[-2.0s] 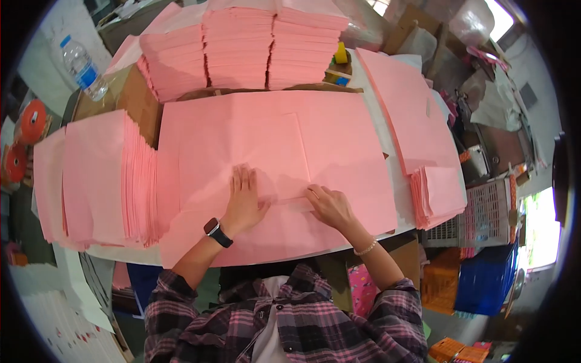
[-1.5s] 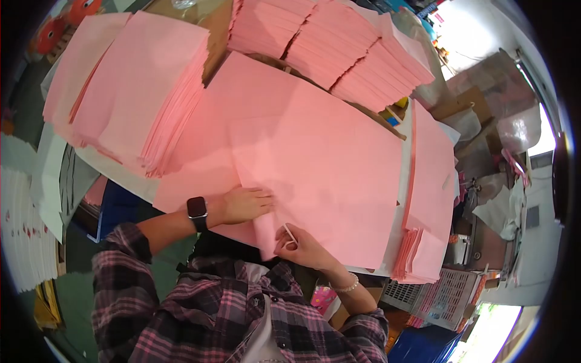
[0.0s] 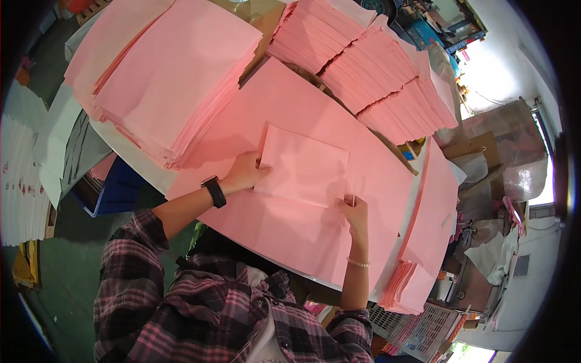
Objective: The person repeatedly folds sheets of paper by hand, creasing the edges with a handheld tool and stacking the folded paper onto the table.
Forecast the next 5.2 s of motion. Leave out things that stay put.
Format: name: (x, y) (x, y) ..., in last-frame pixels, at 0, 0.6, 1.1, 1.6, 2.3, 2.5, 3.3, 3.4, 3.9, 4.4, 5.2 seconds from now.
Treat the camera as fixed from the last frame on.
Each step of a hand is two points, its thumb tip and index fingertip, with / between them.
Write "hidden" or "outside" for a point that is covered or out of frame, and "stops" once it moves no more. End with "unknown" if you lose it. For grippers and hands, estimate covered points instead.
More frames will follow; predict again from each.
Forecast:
pink paper sheet: (303, 166) (305, 167) (306, 169) (305, 169) (305, 171) (305, 171) (302, 171) (299, 170) (237, 123) (187, 70) (185, 68)
white plastic creasing tool: (354, 200) (353, 199) (351, 197) (351, 197) (265, 201) (264, 199) (328, 200) (326, 200) (330, 225) (314, 230) (369, 289)
left hand: (268, 169)/(260, 166) (267, 172)/(273, 140) (269, 175)/(276, 145) (269, 176)/(276, 146) (261, 171)/(276, 148) (258, 183)/(276, 148) (276, 223)/(279, 222) (275, 214)/(279, 217) (181, 110)/(172, 86) (162, 46)/(162, 24) (318, 281)/(332, 274)
right hand: (337, 200)/(340, 198) (337, 201)/(340, 199) (339, 198)/(341, 202) (338, 196)/(341, 201) (268, 210)/(266, 207) (272, 210)/(274, 207) (326, 211)/(328, 198) (318, 213)/(321, 199) (308, 224)/(309, 217) (299, 230)/(298, 226) (370, 289)/(381, 291)

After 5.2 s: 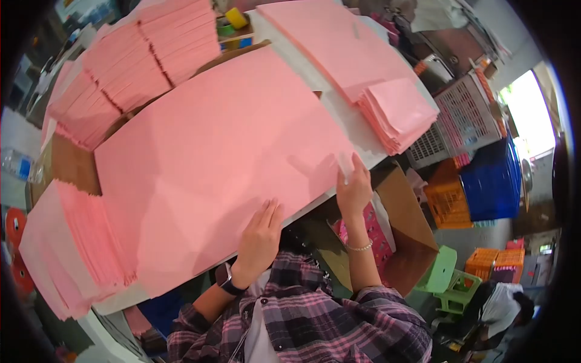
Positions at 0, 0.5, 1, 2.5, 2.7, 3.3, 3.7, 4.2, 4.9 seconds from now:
pink paper sheet: (218, 159) (220, 159) (220, 159) (217, 158) (217, 156) (214, 158) (217, 150) (192, 167) (185, 180)
white plastic creasing tool: (345, 167) (325, 175) (347, 168) (351, 183) (352, 185) (350, 162) (228, 221) (168, 265) hidden
left hand: (279, 227)/(281, 208) (317, 195)/(309, 169) (313, 196)/(306, 170) (313, 192)/(309, 168) (312, 193)/(308, 170) (312, 192)/(309, 173) (161, 244)/(145, 227) (148, 261)/(133, 248) (136, 258)/(134, 242)
right hand: (346, 167)/(358, 154) (329, 178)/(341, 157) (336, 175)/(347, 154) (351, 162)/(358, 157) (353, 160)/(352, 159) (340, 162)/(349, 160) (238, 216)/(223, 198) (173, 267)/(169, 263) (160, 281)/(153, 275)

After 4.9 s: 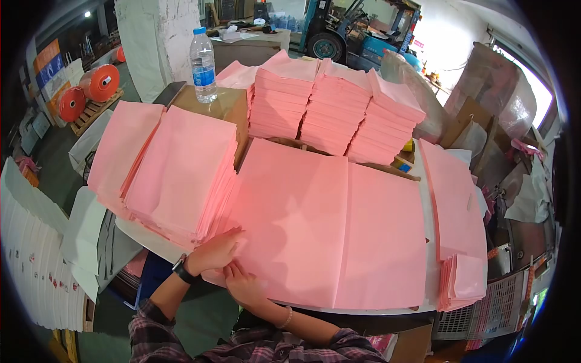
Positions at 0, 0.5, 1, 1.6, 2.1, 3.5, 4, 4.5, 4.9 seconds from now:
pink paper sheet: (290, 224) (287, 223) (287, 223) (287, 219) (290, 217) (294, 229) (324, 254) (314, 245) (320, 236)
white plastic creasing tool: hidden hidden hidden (322, 222) (352, 180) (331, 315) (425, 237) (380, 270) (379, 265)
left hand: (235, 244)/(243, 233) (239, 238)/(244, 222) (237, 237)/(242, 220) (254, 240)/(251, 219) (250, 240)/(250, 220) (252, 240)/(256, 224) (255, 253)/(268, 268) (243, 216)/(262, 228) (263, 242)/(268, 239)
right hand: (230, 275)/(229, 266) (226, 277)/(225, 267) (221, 278)/(222, 268) (322, 220)/(320, 218) (354, 173)/(354, 172) (339, 312)/(332, 303) (416, 232)/(406, 237) (368, 278)/(364, 280) (367, 268)/(365, 274)

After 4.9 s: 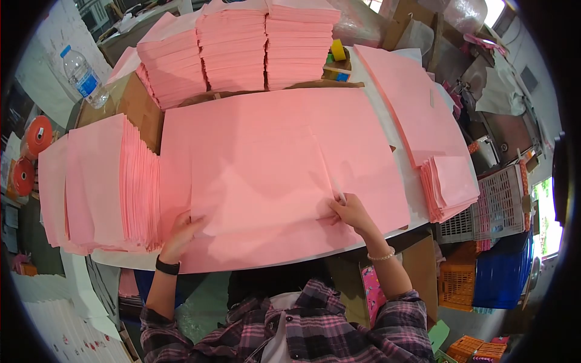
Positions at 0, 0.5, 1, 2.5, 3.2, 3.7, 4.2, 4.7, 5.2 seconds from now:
pink paper sheet: (259, 184) (258, 181) (257, 181) (268, 177) (273, 178) (258, 183) (245, 180) (267, 226) (254, 193)
white plastic creasing tool: (341, 193) (347, 189) (346, 187) (328, 211) hidden hidden (314, 220) (327, 203) (328, 171)
left hand: (202, 214)/(209, 208) (204, 213)/(207, 206) (199, 208)/(198, 202) (280, 211)/(277, 191) (284, 183)/(278, 182) (285, 213)/(273, 190) (289, 223)/(272, 193) (248, 266)/(259, 251) (227, 218)/(235, 224)
right hand: (327, 202)/(328, 208) (329, 201)/(328, 205) (328, 199)/(328, 204) (330, 212)/(333, 210) (265, 233)/(267, 233) (297, 272)/(293, 251) (327, 219)/(321, 217) (311, 225)/(304, 219) (313, 189)/(314, 187)

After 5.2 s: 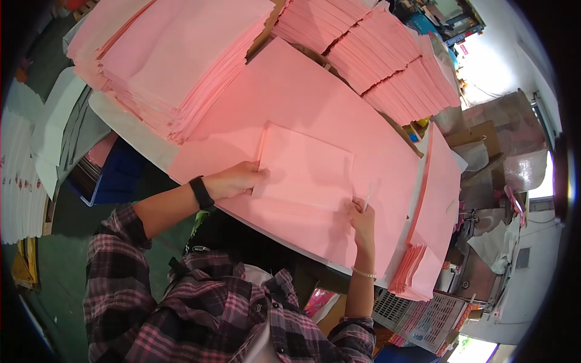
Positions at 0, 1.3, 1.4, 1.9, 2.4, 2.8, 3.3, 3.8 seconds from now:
pink paper sheet: (306, 167) (304, 170) (304, 168) (307, 172) (309, 175) (291, 178) (209, 38) (195, 37)
white plastic creasing tool: (369, 197) (331, 185) (288, 181) (265, 204) (348, 213) (304, 218) (328, 214) (322, 217)
left hand: (272, 169)/(272, 179) (254, 175)/(270, 139) (254, 172)/(269, 139) (255, 197)/(271, 139) (263, 190)/(274, 140) (270, 205)/(269, 207) (171, 7)/outside outside
right hand: (348, 201)/(347, 200) (333, 191)/(335, 181) (297, 190)/(294, 179) (274, 206)/(274, 205) (349, 218)/(358, 208) (308, 230)/(310, 212) (310, 217)/(308, 211) (308, 224)/(306, 224)

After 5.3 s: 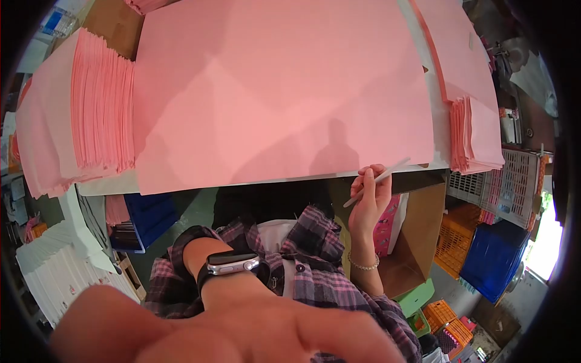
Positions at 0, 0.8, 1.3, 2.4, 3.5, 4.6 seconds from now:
white plastic creasing tool: (377, 181) (418, 184) (411, 165) (421, 166) (418, 158) (422, 156)
left hand: (195, 321)/(274, 115) (344, 185)/(340, 129) (344, 174)/(360, 141) (384, 184)/(400, 146) (385, 173)/(402, 150) (388, 168)/(404, 145)
right hand: (370, 170)/(370, 166) (408, 171)/(417, 166) (407, 161)/(423, 152) (414, 168)/(435, 161) (410, 164)/(434, 158) (416, 160)/(434, 156)

